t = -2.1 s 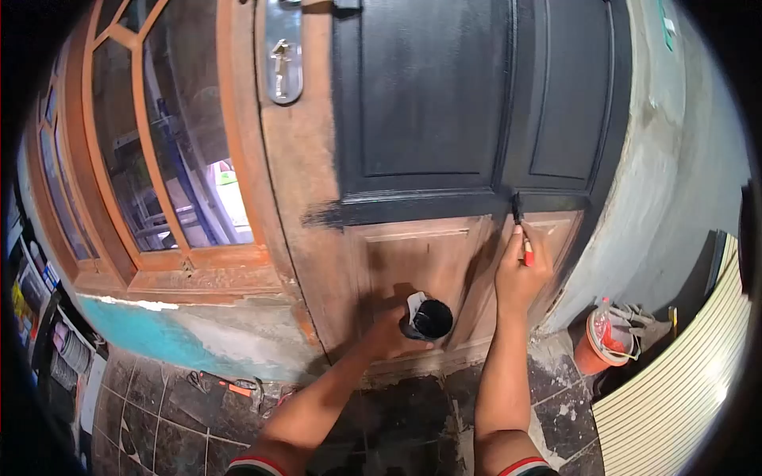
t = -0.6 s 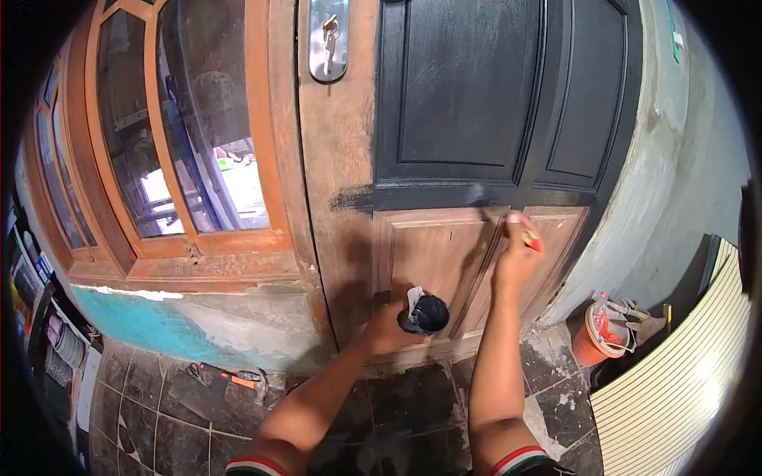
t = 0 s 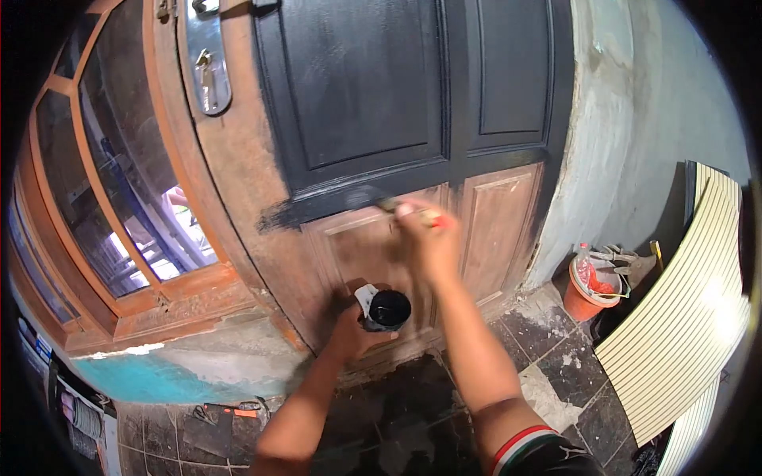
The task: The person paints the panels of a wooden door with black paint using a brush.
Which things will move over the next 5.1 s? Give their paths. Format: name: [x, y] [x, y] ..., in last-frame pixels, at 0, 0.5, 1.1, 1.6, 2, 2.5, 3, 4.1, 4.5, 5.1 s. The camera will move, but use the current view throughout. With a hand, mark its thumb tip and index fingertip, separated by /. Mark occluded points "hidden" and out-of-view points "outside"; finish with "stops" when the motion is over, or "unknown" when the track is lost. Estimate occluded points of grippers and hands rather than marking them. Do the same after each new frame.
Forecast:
paintbrush with red-tipped handle: [407, 211] [414, 228] [423, 218] [503, 197] [529, 175] [509, 204] [510, 193] [572, 180] [369, 228] [384, 219]
cup of black paint: [386, 311] [413, 312] [409, 315] [432, 312] [443, 297] [457, 296] [440, 324] [418, 326] [391, 336] [363, 336]
left hand: [396, 337]/[386, 303] [429, 333]/[419, 304] [430, 336]/[422, 304] [440, 335]/[434, 308] [452, 321]/[441, 292] [467, 317]/[455, 289] [451, 346]/[438, 318] [429, 349]/[418, 311] [407, 354]/[397, 324] [367, 361]/[363, 326]
right hand: [401, 210]/[401, 206] [407, 230]/[408, 221] [415, 223]/[415, 218] [502, 197]/[503, 192] [530, 174]/[524, 173] [516, 205]/[514, 197] [506, 195]/[517, 180] [571, 177]/[569, 176] [364, 236]/[365, 222] [375, 221]/[382, 217]

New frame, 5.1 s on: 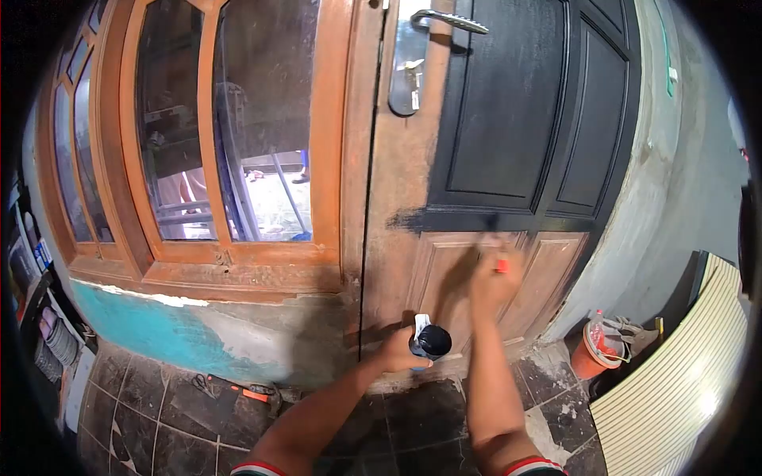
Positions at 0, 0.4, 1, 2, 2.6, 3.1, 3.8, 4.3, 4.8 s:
paintbrush with red-tipped handle: [497, 245] [390, 240] [387, 261] [500, 275] [455, 288] [438, 288] [442, 282] [445, 278] [453, 275]
cup of black paint: [430, 342] [420, 347] [422, 340] [432, 300] [431, 305] [415, 304] [412, 301] [407, 296] [405, 294]
left hand: [430, 364]/[430, 333] [428, 364]/[427, 335] [426, 361]/[428, 332] [440, 330]/[431, 283] [437, 334]/[432, 288] [425, 330]/[419, 286] [420, 329]/[410, 289] [417, 322]/[405, 285] [415, 318]/[404, 283]
right hand: [492, 245]/[493, 243] [393, 244]/[398, 238] [385, 264]/[390, 260] [502, 266]/[504, 269] [446, 293]/[456, 295] [427, 291]/[438, 293] [437, 274]/[443, 280] [436, 276]/[440, 282] [448, 270]/[451, 275]

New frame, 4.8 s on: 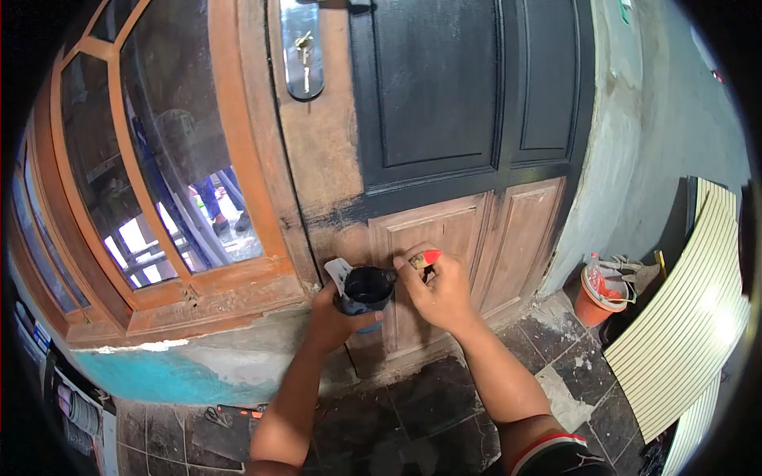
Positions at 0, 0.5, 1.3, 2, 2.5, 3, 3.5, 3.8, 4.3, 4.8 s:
paintbrush with red-tipped handle: [406, 265] [475, 237] [486, 275] [504, 223] [517, 223] [497, 225] [495, 237] [421, 249] [465, 234] [483, 232]
cup of black paint: [366, 292] [374, 290] [370, 293] [368, 296] [369, 298] [353, 296] [374, 324] [386, 345] [388, 350] [380, 351]
left hand: [381, 316]/[363, 279] [391, 312]/[373, 280] [385, 317]/[369, 285] [383, 317]/[366, 287] [385, 321]/[367, 287] [369, 322]/[352, 284] [388, 337]/[372, 315] [403, 361]/[391, 340] [402, 363]/[386, 340] [395, 362]/[377, 342]
right hand: [398, 261]/[404, 265] [474, 230]/[480, 235] [482, 274]/[486, 272] [499, 222]/[502, 220] [526, 219]/[514, 220] [508, 219]/[500, 223] [504, 235]/[492, 234] [428, 240]/[417, 244] [471, 231]/[463, 229] [485, 233]/[479, 231]

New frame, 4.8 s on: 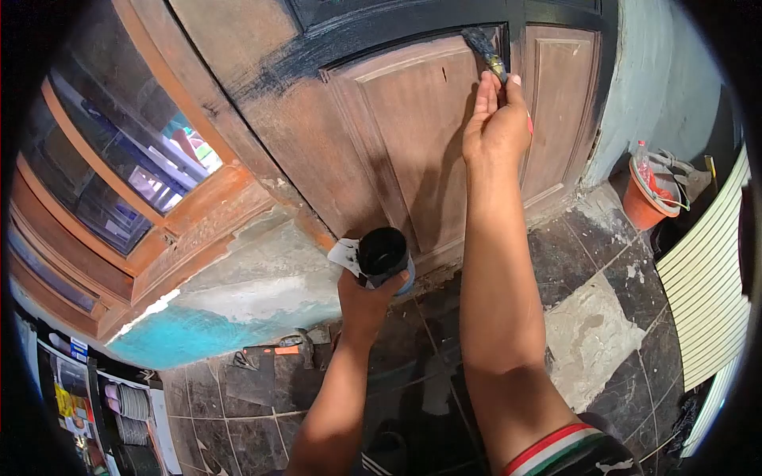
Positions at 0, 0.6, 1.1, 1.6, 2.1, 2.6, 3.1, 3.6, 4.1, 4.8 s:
paintbrush with red-tipped handle: [502, 75] [513, 75] [531, 66] [530, 58] [533, 54] [510, 59] [509, 56] [372, 108] [394, 84] [397, 99]
cup of black paint: [383, 258] [391, 258] [403, 259] [405, 255] [403, 255] [403, 253] [403, 252] [406, 249] [393, 249] [369, 241]
left hand: [404, 272]/[378, 245] [412, 275]/[389, 247] [425, 276]/[401, 245] [425, 274]/[401, 243] [424, 272]/[401, 243] [426, 273]/[399, 239] [426, 274]/[400, 239] [429, 268]/[406, 239] [417, 270]/[394, 241] [398, 263]/[365, 229]
right hand: [507, 76]/[497, 75] [518, 72]/[507, 70] [543, 61]/[531, 65] [525, 54]/[525, 55] [525, 47]/[527, 47] [504, 54]/[508, 51] [504, 49]/[510, 45] [375, 103]/[377, 95] [392, 70]/[389, 81] [374, 99]/[388, 99]

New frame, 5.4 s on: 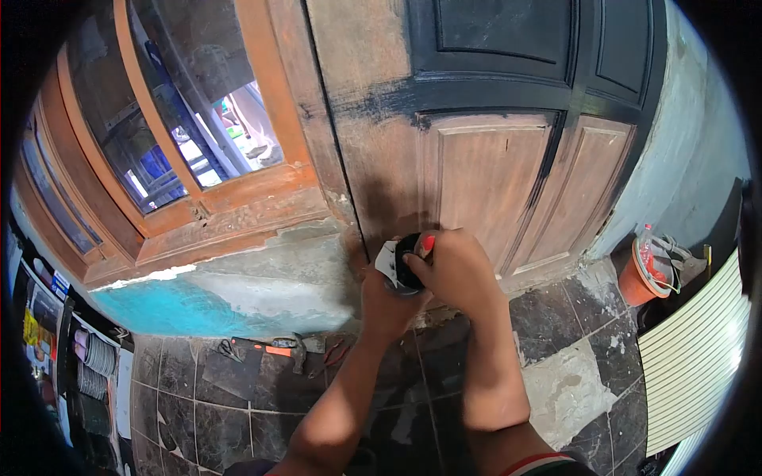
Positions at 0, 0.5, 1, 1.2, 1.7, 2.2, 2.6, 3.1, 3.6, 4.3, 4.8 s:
paintbrush with red-tipped handle: [418, 256] [436, 242] [472, 226] [468, 225] [468, 153] [458, 159] [448, 168] [456, 167] [478, 147] [472, 163] [468, 157]
left hand: [435, 284]/[401, 242] [427, 282]/[395, 243] [424, 281]/[395, 246] [426, 279]/[398, 245] [432, 290]/[406, 253] [433, 289]/[408, 254] [434, 288]/[409, 255] [431, 287]/[407, 254] [429, 289]/[406, 255] [433, 294]/[409, 258] [432, 291]/[404, 250]
right hand: [413, 256]/[428, 258] [432, 231]/[444, 239] [464, 212]/[470, 222] [458, 210]/[462, 221] [460, 151]/[470, 143] [451, 160]/[461, 148] [437, 169]/[446, 155] [450, 168]/[456, 164] [482, 141]/[479, 141] [478, 151]/[465, 157] [459, 147]/[462, 149]

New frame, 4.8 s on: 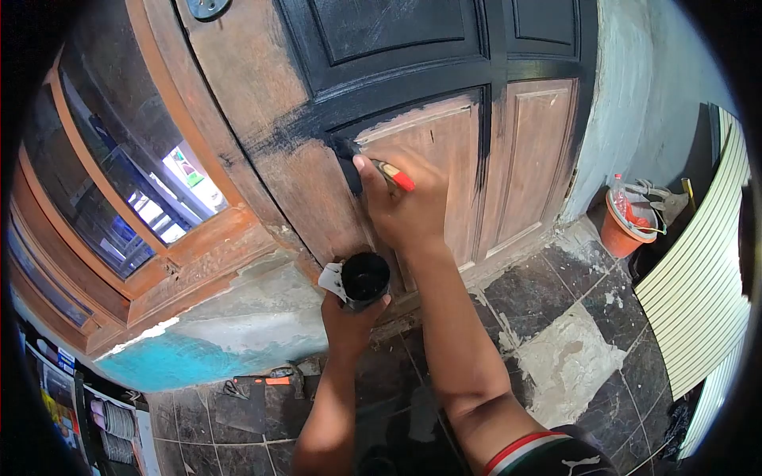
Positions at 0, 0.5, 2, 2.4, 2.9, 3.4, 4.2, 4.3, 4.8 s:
paintbrush with red-tipped handle: [374, 165] [375, 162] [381, 157] [400, 161] [469, 143] [517, 130] [495, 127] [498, 137] [495, 135]
cup of black paint: [363, 280] [365, 280] [334, 279] [342, 275] [348, 280] [348, 284] [349, 277] [351, 272] [377, 268]
left hand: [388, 299]/[354, 265] [390, 297]/[357, 267] [360, 293]/[325, 264] [368, 290]/[337, 265] [373, 297]/[348, 270] [370, 300]/[346, 273] [373, 292]/[344, 268] [375, 286]/[345, 262] [400, 283]/[370, 256]
right hand: [360, 159]/[368, 158] [357, 157]/[369, 154] [378, 152]/[381, 151] [395, 150]/[390, 157] [479, 133]/[469, 135] [521, 123]/[509, 124] [488, 127]/[491, 125] [488, 129]/[493, 129] [491, 132]/[496, 133]

